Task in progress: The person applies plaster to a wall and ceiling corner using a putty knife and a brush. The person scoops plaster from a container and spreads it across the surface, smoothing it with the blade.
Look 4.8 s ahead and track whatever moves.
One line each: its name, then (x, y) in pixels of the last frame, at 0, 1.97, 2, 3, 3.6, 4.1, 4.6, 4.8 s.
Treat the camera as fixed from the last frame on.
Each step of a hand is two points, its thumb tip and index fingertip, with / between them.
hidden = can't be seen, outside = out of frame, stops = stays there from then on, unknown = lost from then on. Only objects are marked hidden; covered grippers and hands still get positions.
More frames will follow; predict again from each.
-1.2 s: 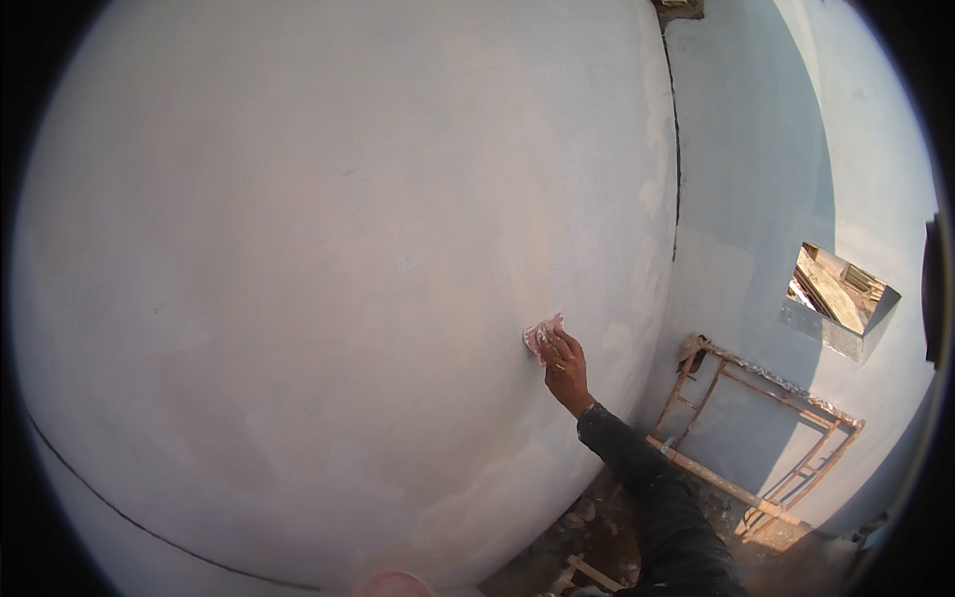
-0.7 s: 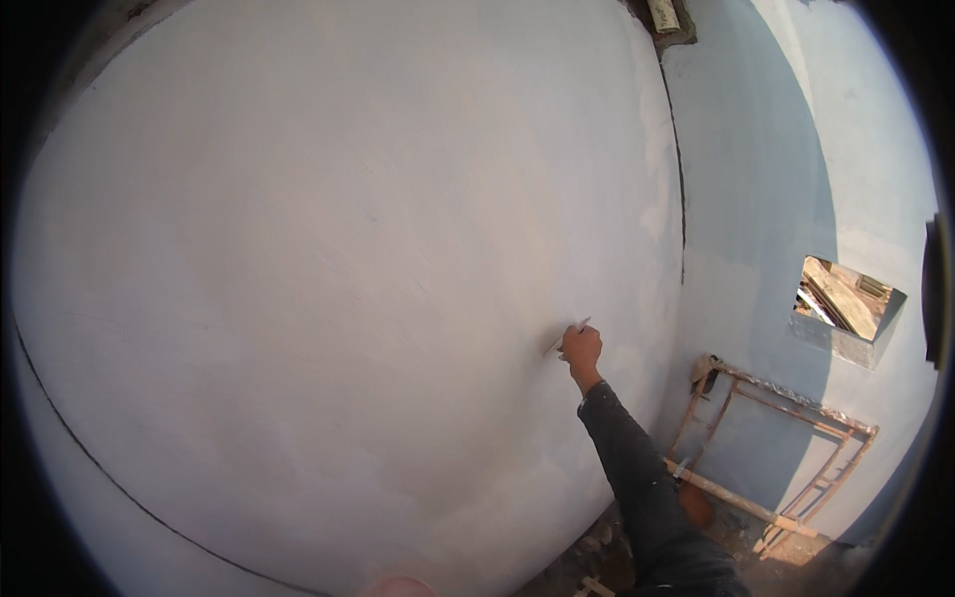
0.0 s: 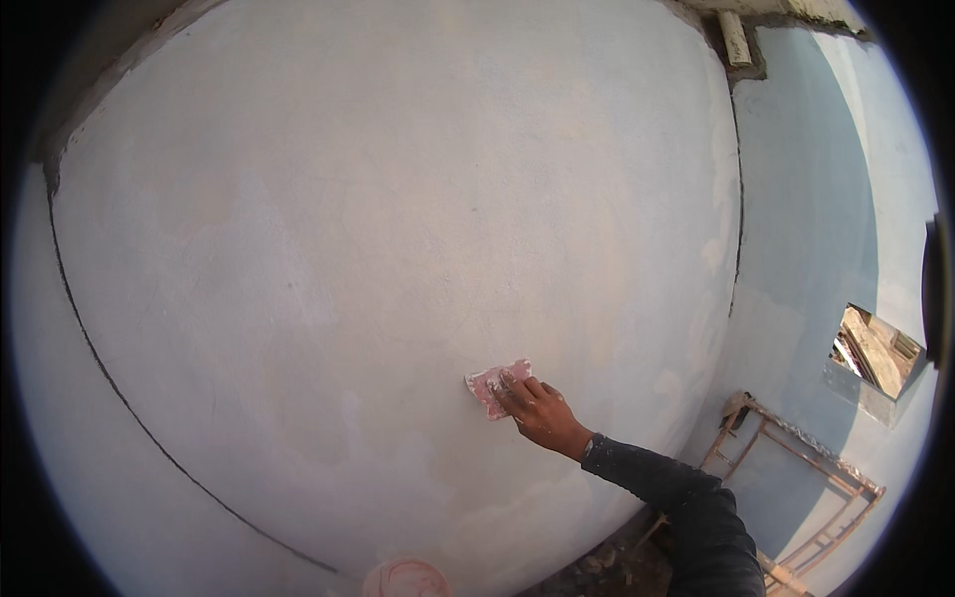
pink plaster scraper: (498, 387) (514, 279) (486, 300) (381, 458) (403, 355) (625, 364) (352, 394) (359, 458)
right hand: (518, 412)/(497, 387) (501, 328)/(502, 297) (488, 336)/(487, 305) (413, 467)/(393, 449) (425, 383)/(416, 358) (624, 368)/(625, 363) (379, 418)/(358, 394) (399, 467)/(373, 456)

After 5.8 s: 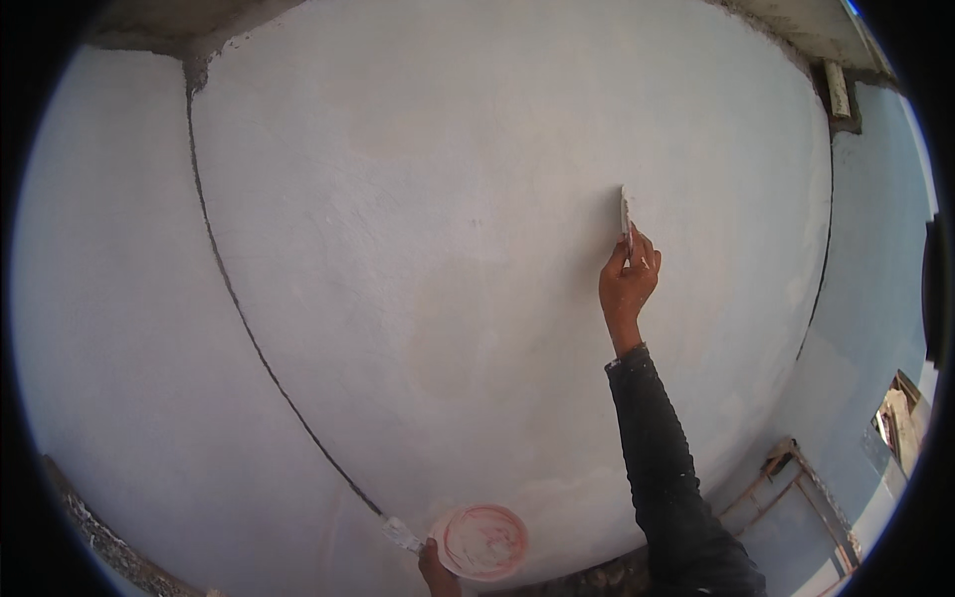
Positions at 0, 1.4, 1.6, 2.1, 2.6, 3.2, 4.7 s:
pink plaster scraper: (625, 221) (559, 474) (537, 535) (538, 569) (510, 580) (524, 493) (505, 493)
pink plaster container: (482, 542) (500, 548) (507, 552) (514, 557) (512, 549) (496, 541) (501, 528)
narrow metal putty knife: (403, 534) (426, 538) (446, 535) (475, 547) (466, 546) (423, 531) (442, 529)
left hand: (430, 540)/(439, 534) (456, 543)/(454, 550) (473, 541)/(465, 542) (490, 546)/(475, 552) (477, 542)/(469, 547) (445, 536)/(451, 539) (464, 536)/(461, 535)
right hand: (622, 243)/(627, 226) (567, 480)/(565, 467) (548, 531)/(540, 522) (542, 569)/(530, 560) (514, 569)/(506, 567) (540, 488)/(526, 480) (513, 504)/(504, 493)

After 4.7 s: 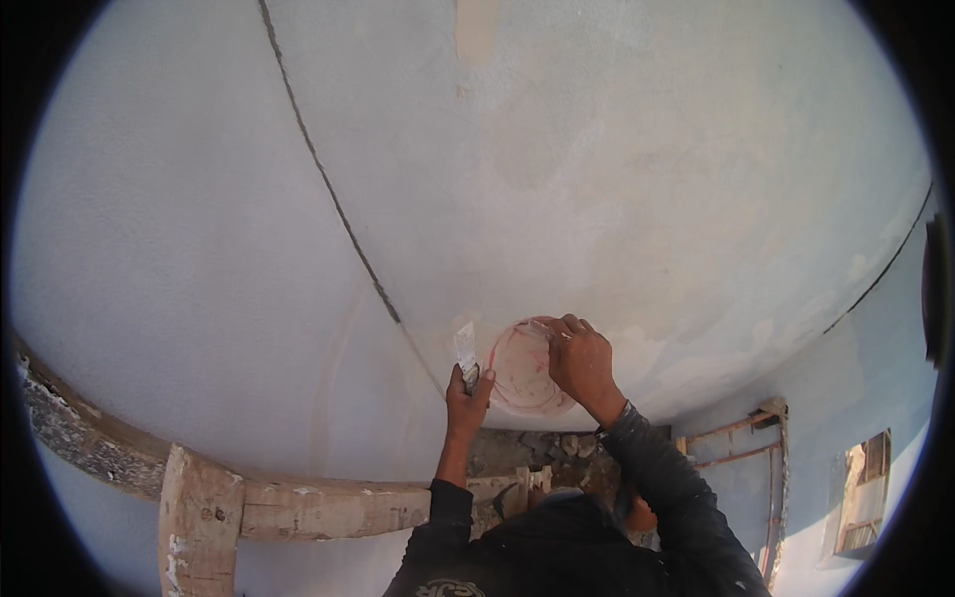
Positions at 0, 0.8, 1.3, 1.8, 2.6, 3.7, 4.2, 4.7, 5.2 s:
pink plaster scraper: (549, 327) (525, 344) (528, 348) (512, 336) (489, 413) outside (505, 12) (401, 26) hidden
pink plaster container: (530, 367) (490, 382) (485, 382) (503, 397) (501, 404) (497, 382) (500, 383) (492, 386) (474, 359)
narrow metal putty knife: (466, 355) (442, 348) (426, 343) (473, 331) hidden (456, 340) (458, 342) (448, 355) (445, 351)
left hand: (488, 369)/(483, 366) (421, 383)/(465, 352) (424, 396)/(459, 357) (445, 376)/(483, 353) (445, 376)/(492, 361) (442, 368)/(490, 347) (445, 366)/(497, 344) (456, 365)/(485, 353) (460, 380)/(478, 343)
right hand: (555, 342)/(549, 326) (537, 354)/(542, 348) (536, 361)/(542, 355) (525, 345)/(521, 331) (522, 434)/(495, 437) (554, 24)/outside (541, 46)/(516, 7) (441, 24)/(405, 15) unknown

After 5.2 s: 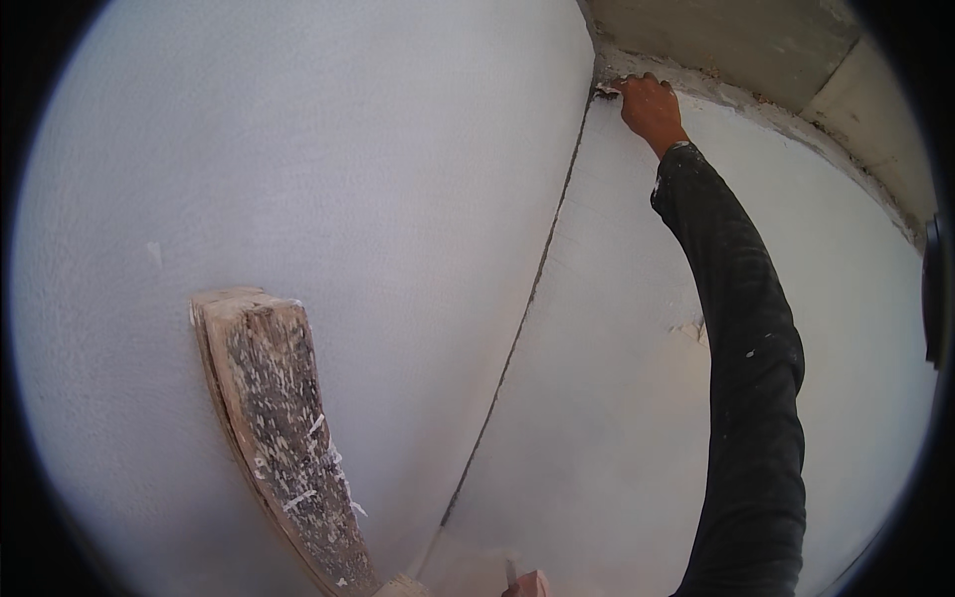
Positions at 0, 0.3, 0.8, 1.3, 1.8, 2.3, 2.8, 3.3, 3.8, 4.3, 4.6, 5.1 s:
pink plaster scraper: (610, 88) (612, 119) (612, 85) (622, 89) (592, 147) (555, 283) (558, 378) (620, 353) (572, 214) (537, 356) (627, 87) (560, 253)
left hand: (517, 595)/(536, 575) (519, 594)/(534, 572) (518, 594)/(527, 568) outside/(526, 567) outside/(524, 566) outside/(523, 568) outside/(521, 576) outside/(525, 579) outside/(534, 575) (519, 596)/(537, 575) (516, 590)/(539, 573) (504, 585)/(537, 577)
right hand: (629, 94)/(616, 87) (624, 127)/(614, 115) (630, 92)/(619, 85) (649, 103)/(628, 89) (615, 157)/(601, 146) (567, 304)/(560, 279) (577, 397)/(562, 373) (637, 375)/(623, 352) (589, 227)/(574, 206) (558, 370)/(539, 351) (648, 96)/(631, 85) (581, 266)/(568, 249)

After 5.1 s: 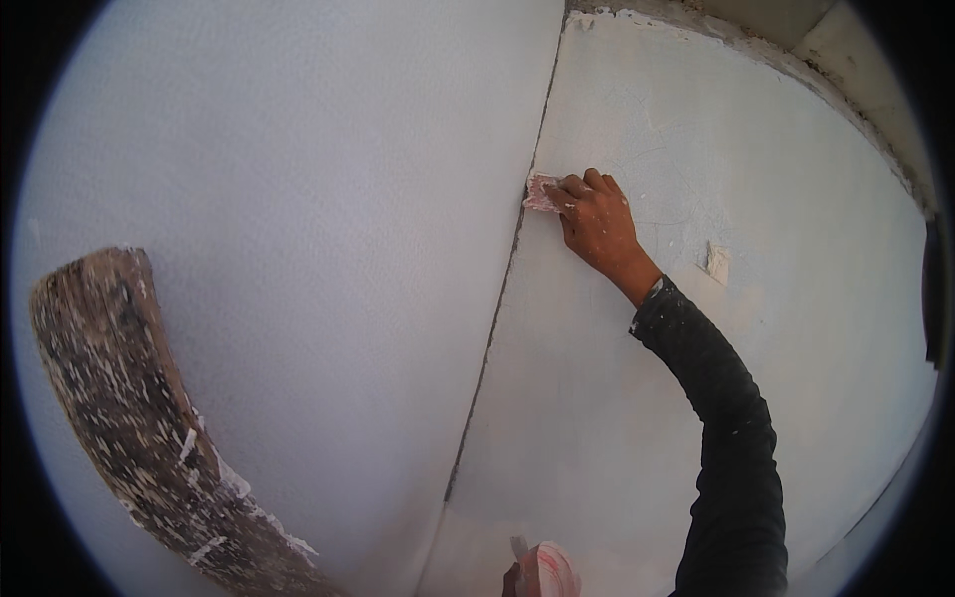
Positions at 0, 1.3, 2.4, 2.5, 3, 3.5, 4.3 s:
pink plaster scraper: (545, 194) (583, 219) (619, 79) (561, 154) (544, 427) (702, 415) (562, 578)
left hand: (516, 560)/(550, 548) (518, 560)/(548, 549) (519, 558)/(554, 552) (511, 558)/(545, 551) (514, 562)/(552, 555) (516, 561)/(555, 553) (538, 561)/(556, 550)
right hand: (569, 207)/(553, 189) (602, 246)/(594, 212) (636, 95)/(626, 79) (581, 177)/(573, 160) (554, 438)/(552, 424) (711, 409)/(705, 411) (581, 572)/(573, 555)

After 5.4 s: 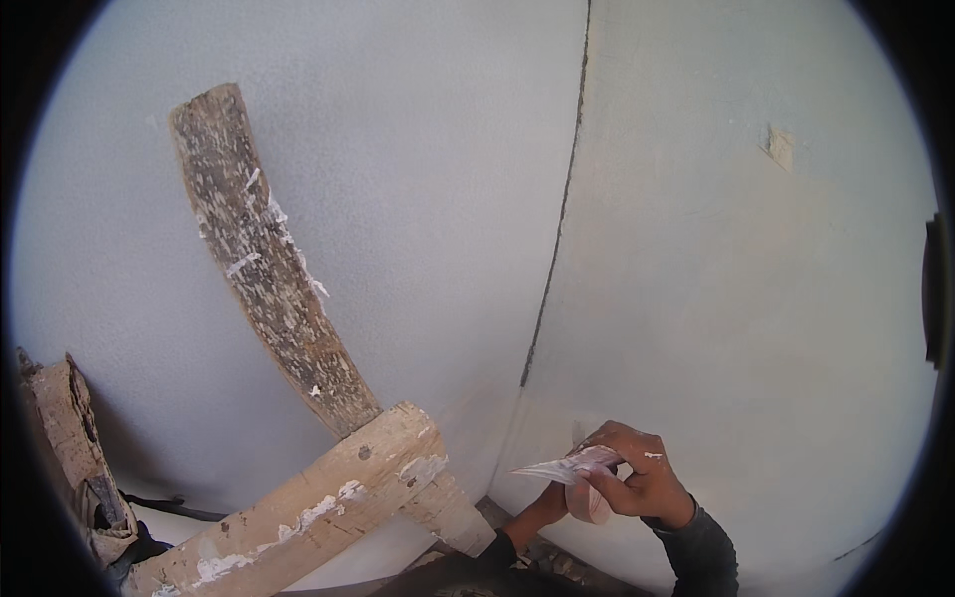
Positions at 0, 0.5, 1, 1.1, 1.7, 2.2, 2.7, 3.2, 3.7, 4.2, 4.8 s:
pink plaster scraper: (569, 466) (620, 464) (488, 486) (493, 490) (488, 448) (512, 433) (812, 262) (739, 238) outside outside (635, 355)
pink plaster container: (589, 498) (575, 491) hidden hidden hidden hidden (596, 480) stops
right hand: (579, 477)/(575, 459) (631, 473)/(634, 468) (496, 483)/(483, 453) (501, 483)/(488, 451) (495, 455)/(483, 425) (527, 439)/(514, 420) (809, 286)/(817, 265) (743, 266)/(732, 231) outside outside (638, 364)/(628, 339)

